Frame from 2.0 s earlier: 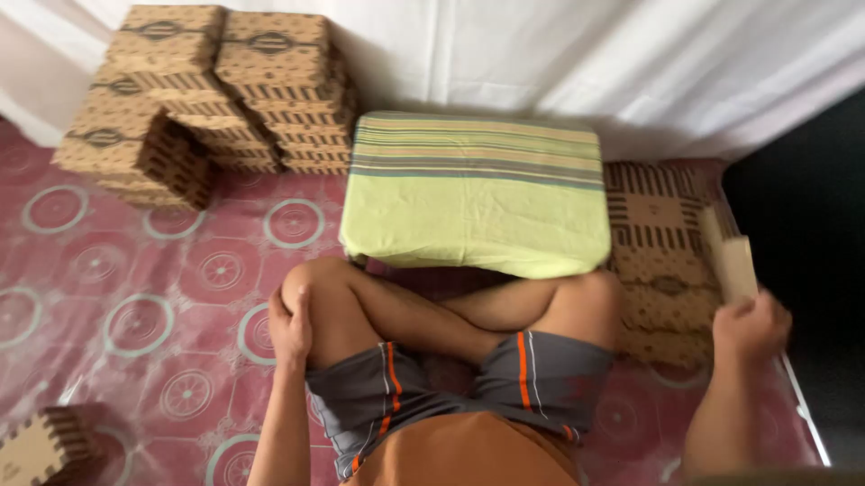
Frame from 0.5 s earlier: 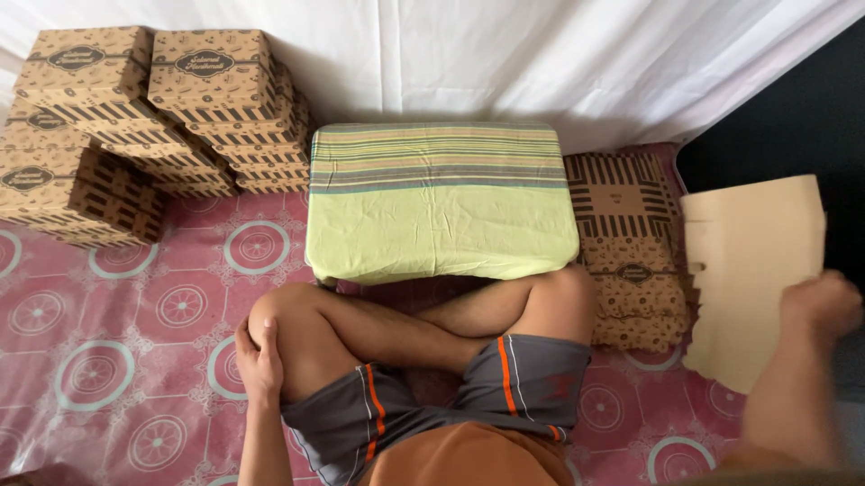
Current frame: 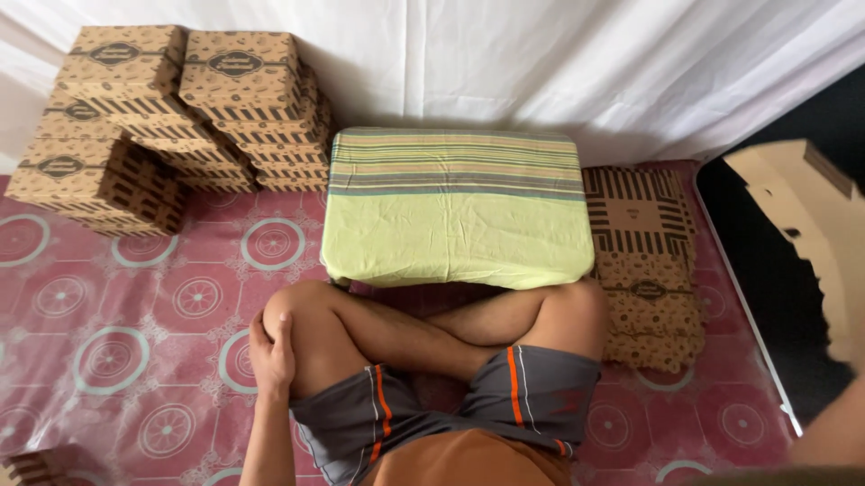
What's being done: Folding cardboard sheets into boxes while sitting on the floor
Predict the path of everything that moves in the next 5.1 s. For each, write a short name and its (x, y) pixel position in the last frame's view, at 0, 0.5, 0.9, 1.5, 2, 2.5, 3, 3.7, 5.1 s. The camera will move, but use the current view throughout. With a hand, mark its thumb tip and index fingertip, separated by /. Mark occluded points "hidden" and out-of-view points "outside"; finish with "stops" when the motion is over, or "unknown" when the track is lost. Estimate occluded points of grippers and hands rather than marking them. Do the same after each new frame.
printed brown cardboard box blank: (734, 262) (675, 199) (579, 276) (480, 209) (400, 224) (451, 206) (454, 200) (454, 185) (454, 183)
left hand: (283, 313)/(264, 308) (409, 313)/(378, 253) (427, 306)/(440, 292) (377, 281)/(371, 299) (460, 312)/(462, 317) (487, 339)/(483, 325) (396, 296)/(413, 256) (401, 249)/(396, 243) (473, 278)/(461, 234)

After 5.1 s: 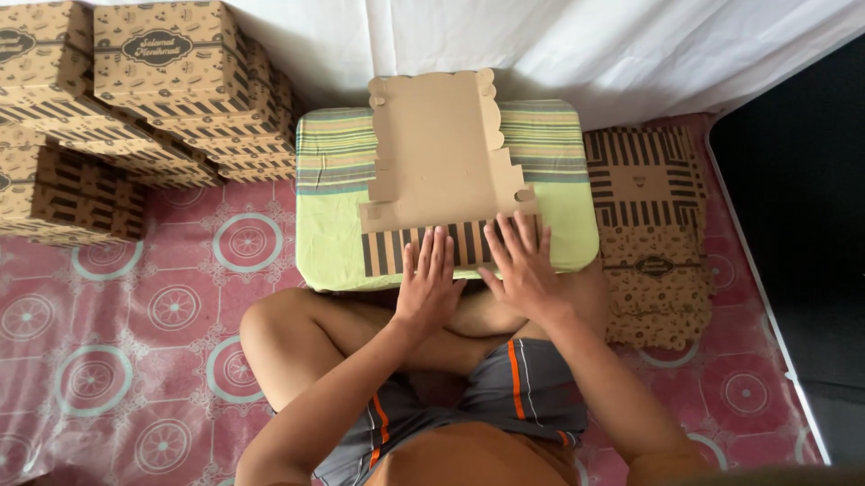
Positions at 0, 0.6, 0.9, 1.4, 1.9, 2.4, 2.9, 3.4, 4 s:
left hand: (468, 282)/(452, 238) (473, 286)/(457, 235) (456, 303)/(438, 239) (445, 306)/(438, 237) (431, 256)/(436, 245) (430, 257)/(434, 244) (429, 259)/(434, 244) (428, 255)/(434, 243) (501, 305)/(478, 250)
right hand: (479, 272)/(485, 228) (472, 277)/(472, 237) (481, 283)/(504, 237) (500, 298)/(502, 247) (443, 311)/(437, 257) (466, 299)/(488, 248) (513, 297)/(528, 249) (464, 302)/(470, 253) (510, 296)/(522, 242)

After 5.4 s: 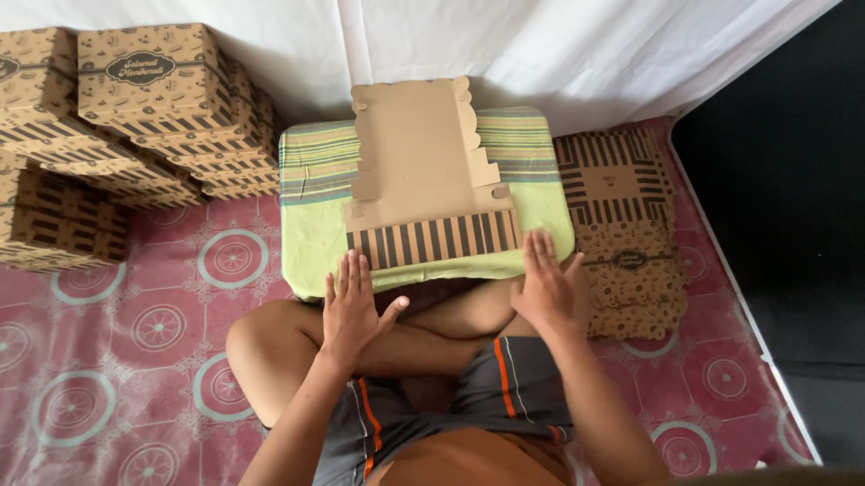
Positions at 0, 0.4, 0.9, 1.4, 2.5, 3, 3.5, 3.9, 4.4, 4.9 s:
left hand: (411, 302)/(363, 258) (380, 308)/(364, 258) (389, 324)/(362, 259) (382, 307)/(363, 230) (398, 279)/(375, 232) (396, 258)/(375, 233) (360, 200)/(359, 204) (352, 173)/(335, 181) (383, 202)/(364, 173) (384, 205)/(369, 174)
right hand: (516, 285)/(522, 236) (406, 303)/(378, 267) (508, 293)/(499, 246) (477, 272)/(495, 195) (505, 268)/(488, 210) (504, 254)/(481, 202) (488, 204)/(499, 187) (476, 160)/(502, 137) (477, 176)/(499, 149) (406, 236)/(424, 194)

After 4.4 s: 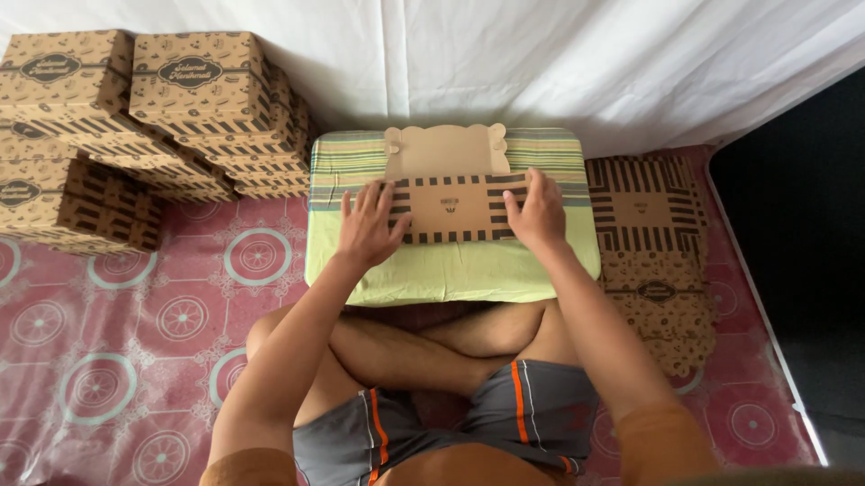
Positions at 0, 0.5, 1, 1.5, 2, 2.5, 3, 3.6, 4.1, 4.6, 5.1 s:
left hand: (409, 214)/(392, 184) (409, 218)/(396, 185) (415, 237)/(417, 206) (382, 239)/(403, 207) (384, 246)/(406, 211) (378, 249)/(344, 186) (389, 263)/(377, 232) (389, 254)/(375, 230) (391, 266)/(376, 237) (384, 267)/(377, 256) (387, 262)/(371, 225)
right hand: (505, 195)/(529, 169) (429, 250)/(450, 209) (437, 254)/(453, 212) (439, 255)/(453, 211) (437, 256)/(452, 212) (434, 243)/(429, 220) (425, 259)/(418, 247) (424, 261)/(418, 245) (425, 258)/(419, 228) (426, 267)/(419, 259) (425, 264)/(415, 247)

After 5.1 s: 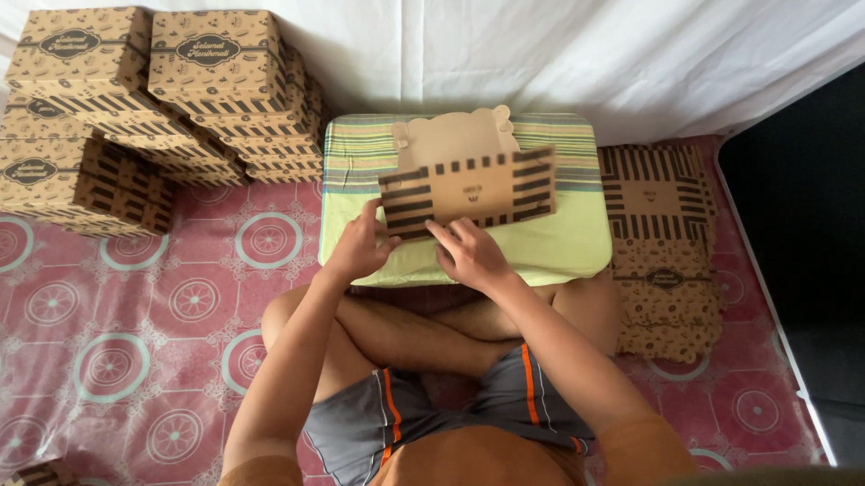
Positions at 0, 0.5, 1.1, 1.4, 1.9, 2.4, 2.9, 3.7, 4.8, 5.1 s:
left hand: (400, 243)/(384, 206) (403, 236)/(381, 212) (407, 240)/(375, 179) (409, 240)/(376, 181) (428, 227)/(405, 180) (431, 226)/(415, 190) (459, 215)/(431, 182) unknown
right hand: (438, 245)/(429, 227) (447, 236)/(443, 203) (461, 197)/(457, 149) (428, 187)/(461, 174) (424, 185)/(455, 164) (506, 174)/(526, 157) (477, 229)/(490, 196) (449, 254)/(488, 220) (501, 249)/(532, 226) (447, 256)/(467, 226)

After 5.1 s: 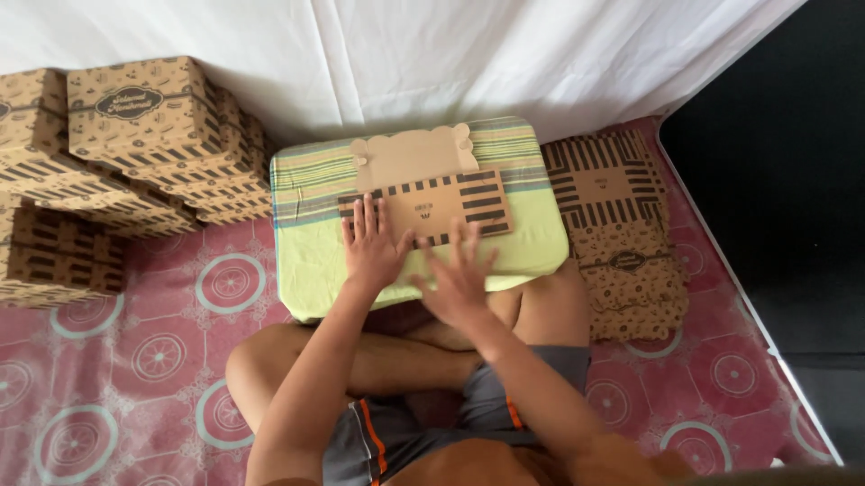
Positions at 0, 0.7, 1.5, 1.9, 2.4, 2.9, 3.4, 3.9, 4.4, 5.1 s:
left hand: (414, 231)/(383, 200) (405, 228)/(382, 201) (404, 230)/(381, 201) (406, 228)/(380, 201) (407, 229)/(360, 200) (380, 254)/(361, 203) (361, 259)/(359, 203) (352, 261)/(343, 212) (353, 257)/(338, 205) (361, 241)/(349, 193)
right hand: (406, 274)/(424, 241) (415, 268)/(434, 224) (417, 212)/(430, 176) (464, 200)/(483, 168) (420, 223)/(425, 187) (412, 237)/(424, 187) (413, 250)/(433, 184) (445, 239)/(448, 186) (447, 236)/(447, 186) (470, 241)/(491, 204)

